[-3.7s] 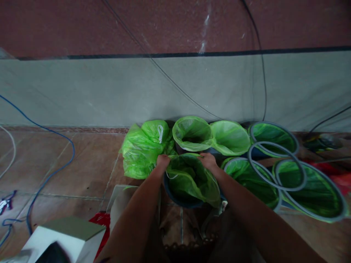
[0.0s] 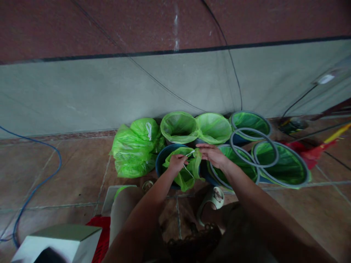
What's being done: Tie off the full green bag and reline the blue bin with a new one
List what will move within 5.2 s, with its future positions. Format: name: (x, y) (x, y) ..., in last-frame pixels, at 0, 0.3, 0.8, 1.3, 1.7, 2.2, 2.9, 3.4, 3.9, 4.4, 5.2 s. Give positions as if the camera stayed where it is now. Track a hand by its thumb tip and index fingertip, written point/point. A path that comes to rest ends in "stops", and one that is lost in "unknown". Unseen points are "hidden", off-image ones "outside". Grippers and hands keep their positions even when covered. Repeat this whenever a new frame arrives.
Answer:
left hand: (186, 157)/(188, 160) (191, 159)/(193, 162) (193, 162)/(194, 166) (193, 165)/(192, 167) (190, 164)/(189, 167) (190, 162)/(192, 163) (191, 165)/(194, 167) (165, 139)/(169, 136) (174, 142)/(178, 137) (173, 145)/(177, 140) (184, 149)/(184, 153)
right hand: (198, 151)/(196, 147) (195, 152)/(193, 149) (194, 162)/(187, 155) (189, 159)/(186, 155) (193, 157)/(189, 153) (192, 155)/(186, 151) (193, 155)/(189, 152) (204, 135)/(205, 138) (192, 140)/(190, 140) (186, 136)/(186, 145) (190, 130)/(186, 133)

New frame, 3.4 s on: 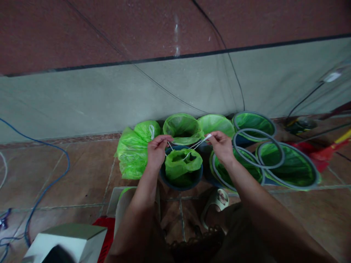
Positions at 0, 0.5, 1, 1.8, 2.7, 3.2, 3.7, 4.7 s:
left hand: (167, 140)/(172, 138) (176, 144)/(180, 138) (175, 147)/(180, 141) (186, 150)/(187, 154) (183, 148)/(185, 154) (186, 153)/(185, 152) (183, 155)/(188, 151) (178, 146)/(177, 153)
right hand: (206, 136)/(207, 139) (194, 141)/(192, 141) (188, 137)/(188, 146) (191, 131)/(187, 134) (191, 150)/(189, 151) (185, 153)/(187, 158) (182, 150)/(183, 154) unknown

